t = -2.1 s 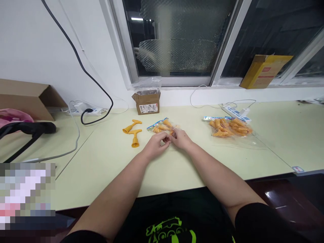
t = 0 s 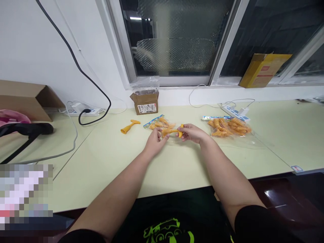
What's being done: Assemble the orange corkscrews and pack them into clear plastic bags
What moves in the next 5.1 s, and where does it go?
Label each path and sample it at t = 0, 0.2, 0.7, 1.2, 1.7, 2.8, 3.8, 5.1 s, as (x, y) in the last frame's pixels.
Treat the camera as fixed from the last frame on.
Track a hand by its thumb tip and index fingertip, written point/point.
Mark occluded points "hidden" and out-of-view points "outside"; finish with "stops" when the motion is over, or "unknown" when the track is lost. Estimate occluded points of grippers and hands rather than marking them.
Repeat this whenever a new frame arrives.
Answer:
orange corkscrew: (172, 132) (169, 131) (168, 129) (165, 132) hidden hidden hidden hidden
orange corkscrew: (130, 126) (130, 126) (130, 126) (130, 126) (130, 126) (125, 121) (179, 128) hidden
clear plastic bag with blue header: (162, 126) (161, 125) (160, 126) (160, 125) (158, 127) (158, 129) (155, 127) (153, 129)
bunch of orange corkscrews: (161, 124) (161, 125) (159, 124) (160, 125) (158, 127) (158, 129) (155, 127) (153, 129)
left hand: (168, 136)/(162, 132) (168, 137)/(161, 130) (168, 136)/(162, 130) (166, 140)/(164, 132) (167, 144)/(171, 139) (128, 124)/(123, 122) (173, 139)/(169, 132) (167, 140)/(172, 136)
right hand: (176, 129)/(177, 131) (170, 131)/(169, 132) (171, 133)/(169, 126) (166, 132)/(165, 130) (166, 130)/(168, 130) (179, 126)/(178, 124) (185, 125)/(182, 126) (165, 136)/(163, 128)

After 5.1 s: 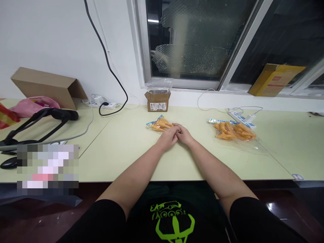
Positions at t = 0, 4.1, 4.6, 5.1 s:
clear plastic bag with blue header: (162, 125) (175, 128) stops
bunch of orange corkscrews: (163, 125) (175, 128) stops
right hand: (173, 132)/(171, 125) (201, 153)/(201, 148) (198, 143)/(199, 135) (187, 131)/(183, 128)

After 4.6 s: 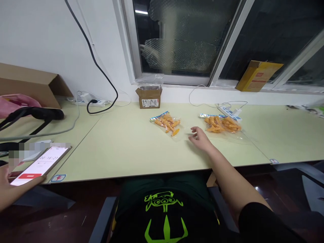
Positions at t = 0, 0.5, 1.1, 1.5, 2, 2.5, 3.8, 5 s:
clear plastic bag with blue header: (168, 124) (166, 123) (162, 123) (158, 119) (162, 118) (164, 119) (160, 101) (166, 128)
bunch of orange corkscrews: (168, 124) (166, 124) (163, 124) (158, 120) (163, 119) (164, 121) (161, 124) (161, 124)
right hand: (189, 137)/(190, 130) (179, 127)/(175, 123) (172, 124)/(170, 122) (172, 125)/(174, 115) (173, 128)/(174, 119) (171, 129)/(173, 117) (183, 114)/(179, 114) (177, 120)/(176, 126)

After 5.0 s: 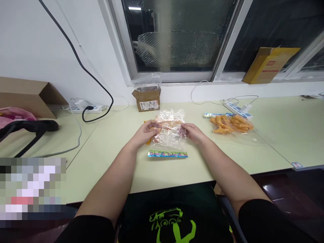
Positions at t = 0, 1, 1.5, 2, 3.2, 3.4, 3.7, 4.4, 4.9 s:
clear plastic bag with blue header: (169, 134) (170, 136) (171, 140) (167, 129) (181, 107) stops
clear plastic bag with blue header: (224, 124) (224, 124) (224, 124) (224, 124) (224, 124) (224, 124) (224, 124) (221, 123) (192, 124)
bunch of orange corkscrews: (223, 125) (223, 125) (223, 125) (223, 125) (223, 125) (223, 125) (223, 125) (219, 125) (192, 124)
left hand: (160, 130)/(159, 127) (157, 125)/(158, 122) (160, 129)/(161, 128) (158, 127)/(147, 111) (162, 137)/(165, 134) (161, 138)/(164, 134) (159, 135)/(162, 132) (159, 134)/(163, 132) (167, 137)/(168, 128)
right hand: (180, 124)/(179, 130) (182, 122)/(181, 128) (185, 118)/(184, 127) (178, 131)/(179, 131) (187, 111)/(189, 110) (188, 111)/(194, 107) (179, 113)/(179, 114) (212, 123)/(219, 118) (194, 118)/(199, 116)

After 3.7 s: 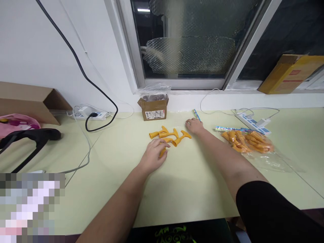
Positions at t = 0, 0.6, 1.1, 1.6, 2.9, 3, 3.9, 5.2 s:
clear plastic bag with blue header: (239, 140) (236, 139) (205, 143) (179, 145) (189, 130) (192, 127) (214, 129) (184, 141)
bunch of orange corkscrews: (237, 141) (233, 141) (205, 143) (178, 146) (168, 151) (167, 151) hidden (174, 162)
left hand: (166, 151)/(170, 148) (166, 149)/(170, 146) (176, 156)/(177, 145) (177, 158)/(175, 138) (166, 141)/(177, 141) (166, 141)/(176, 140) unknown
right hand: (187, 123)/(186, 123) (225, 137)/(233, 132) (206, 134)/(211, 132) (191, 128)/(192, 129) (200, 97)/(208, 101) (207, 93)/(213, 97) (232, 120)/(232, 121) (206, 134)/(206, 135)

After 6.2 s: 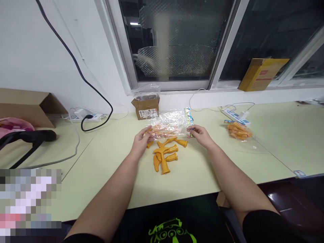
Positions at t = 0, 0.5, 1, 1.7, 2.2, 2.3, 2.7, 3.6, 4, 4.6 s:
clear plastic bag with blue header: (171, 124) (172, 126) (171, 127) (177, 111) (174, 111) (176, 113) stops
clear plastic bag of orange corkscrews: (239, 132) (239, 132) (239, 132) (239, 132) (239, 132) (239, 132) (226, 132) (169, 134) (162, 133) (163, 128)
left hand: (153, 132)/(151, 126) (158, 138)/(156, 130) (159, 142)/(153, 124) (155, 140)/(155, 132) (154, 142)/(156, 138) (154, 142)/(156, 138) (155, 142)/(158, 139) (173, 148)/(163, 126) (159, 140)/(162, 127) (145, 128)/(162, 130)
right hand: (188, 131)/(188, 128) (188, 134)/(187, 126) (191, 136)/(187, 128) (192, 119)/(192, 115) (189, 118)/(189, 114) (194, 119)/(195, 115) unknown

